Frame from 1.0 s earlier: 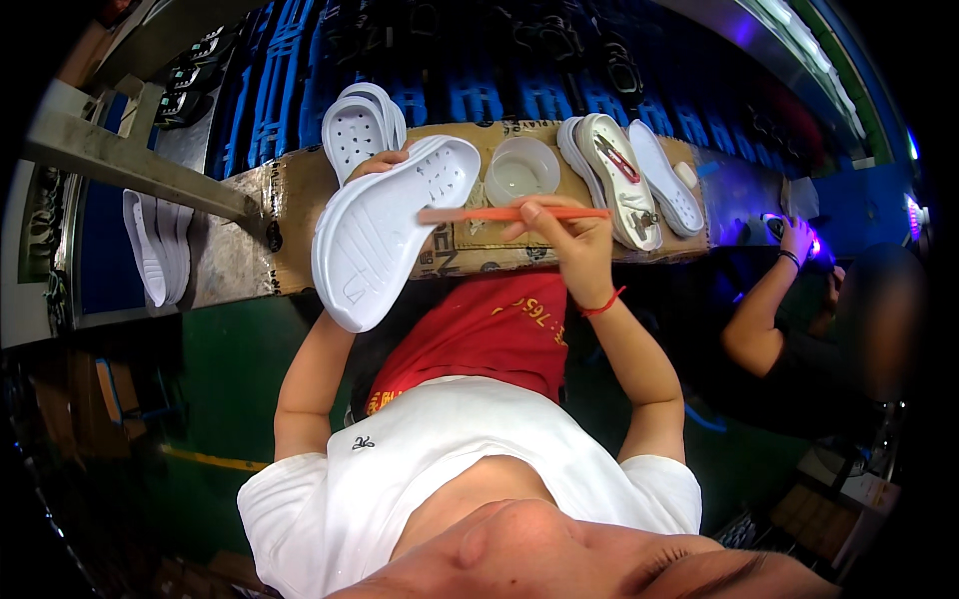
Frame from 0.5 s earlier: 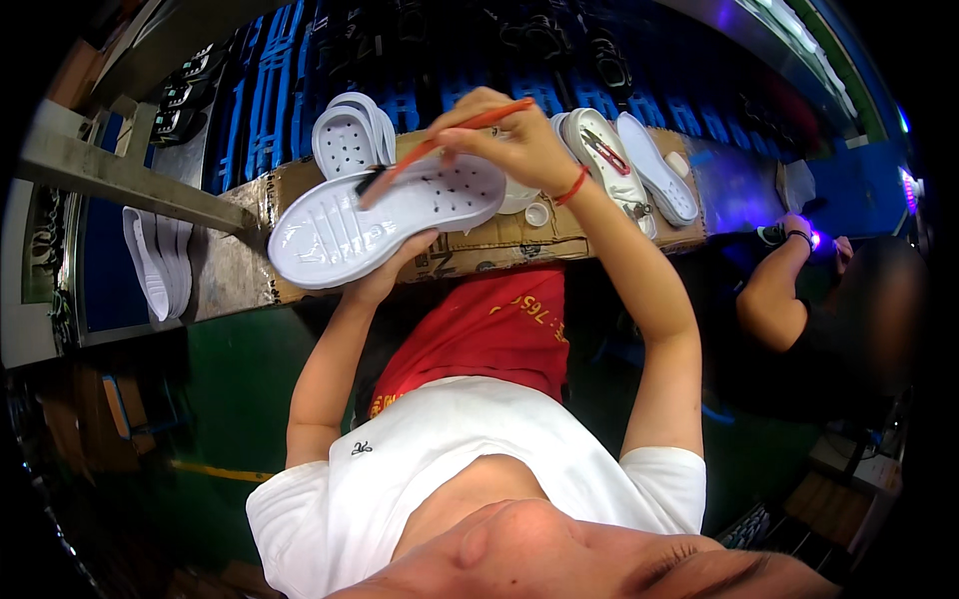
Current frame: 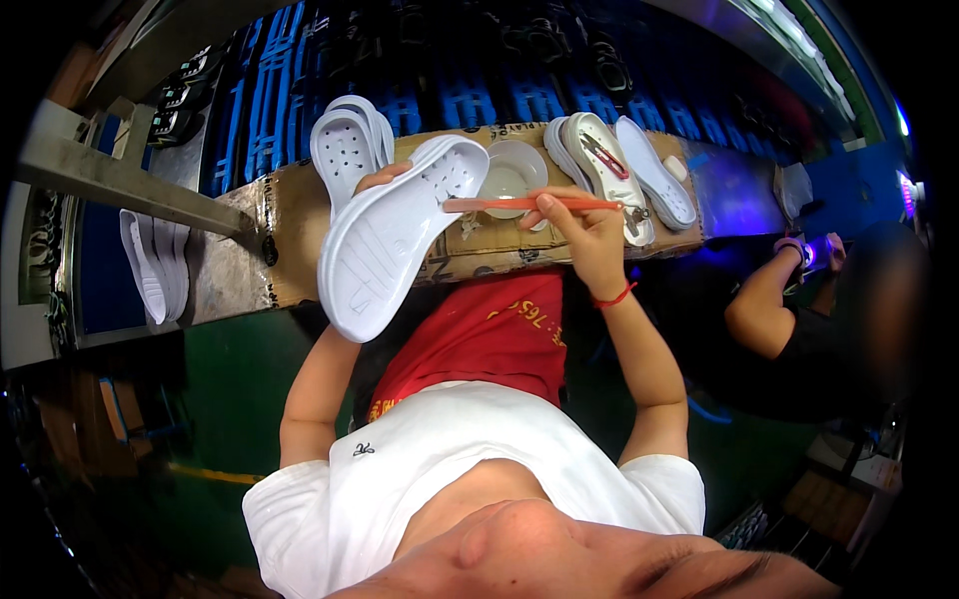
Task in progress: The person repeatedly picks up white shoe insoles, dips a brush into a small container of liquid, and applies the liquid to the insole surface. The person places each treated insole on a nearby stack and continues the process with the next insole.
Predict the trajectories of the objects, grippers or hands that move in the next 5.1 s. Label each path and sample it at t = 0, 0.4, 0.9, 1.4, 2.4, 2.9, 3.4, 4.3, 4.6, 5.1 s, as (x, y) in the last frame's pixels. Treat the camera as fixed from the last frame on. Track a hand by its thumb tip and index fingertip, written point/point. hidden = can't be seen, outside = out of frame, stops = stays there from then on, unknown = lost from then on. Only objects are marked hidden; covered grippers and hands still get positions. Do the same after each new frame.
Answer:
orange-handled brush: (532, 204) (446, 271) (627, 240) (577, 190) (534, 165) (524, 130) (535, 196) (422, 165) (531, 163) (453, 262)
white shoe sole: (396, 232) (406, 205) outside hidden hidden hidden hidden hidden hidden hidden
white shoe sole: (343, 157) (343, 157) (343, 157) (360, 208) (424, 248) (439, 252) (437, 198) (381, 219) (374, 217) (397, 214)
left hand: (445, 239)/(406, 170) (428, 257)/(420, 150) outside (327, 181)/(377, 171) (379, 247)/(431, 252) (392, 247)/(450, 260) (420, 235)/(432, 190) (438, 237)/(402, 174) (424, 243)/(387, 178) (425, 253)/(411, 179)
right hand: (543, 203)/(532, 201) (464, 262)/(443, 259) (656, 251)/(642, 234) (584, 186)/(573, 181) (551, 152)/(534, 155) (522, 144)/(515, 130) (542, 199)/(534, 190) (437, 165)/(424, 154) (537, 163)/(532, 159) (469, 254)/(453, 256)

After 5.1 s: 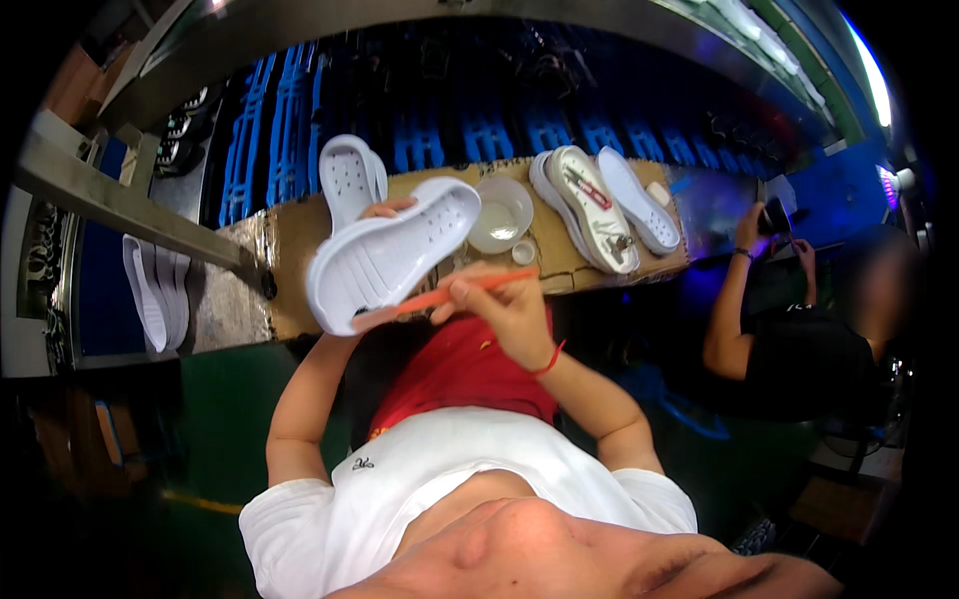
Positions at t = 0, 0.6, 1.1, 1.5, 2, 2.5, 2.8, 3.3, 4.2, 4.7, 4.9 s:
orange-handled brush: (445, 295) (580, 277) (560, 271) (549, 276) (531, 268) (544, 277) (547, 243) (543, 194) (506, 184) (519, 162) (513, 211)
white shoe sole: (144, 294) (144, 294) (144, 294) (150, 302) (197, 354) (199, 287) (200, 292) (275, 252) (414, 284) (419, 280) (418, 250)
stack of white shoe soles: (166, 294) (166, 294) (166, 294) (165, 289) (237, 326) (242, 268) (254, 272) stops
left hand: (418, 287)/(403, 217) outside (137, 305)/(117, 327) (179, 321)/(183, 329) (259, 378)/(259, 360) (240, 308)/(210, 295) (243, 276)/(248, 266) (254, 256)/(252, 232) (379, 298)/(425, 277) (386, 292)/(430, 281) (399, 279)/(421, 249)
right hand: (460, 286)/(445, 288) (604, 279)/(588, 266) (581, 269)/(565, 261) (565, 273)/(552, 268) (548, 264)/(533, 259) (560, 273)/(546, 269) (565, 240)/(553, 236) (548, 187)/(544, 186) (514, 176)/(501, 177) (523, 165)/(515, 158) (519, 216)/(511, 209)

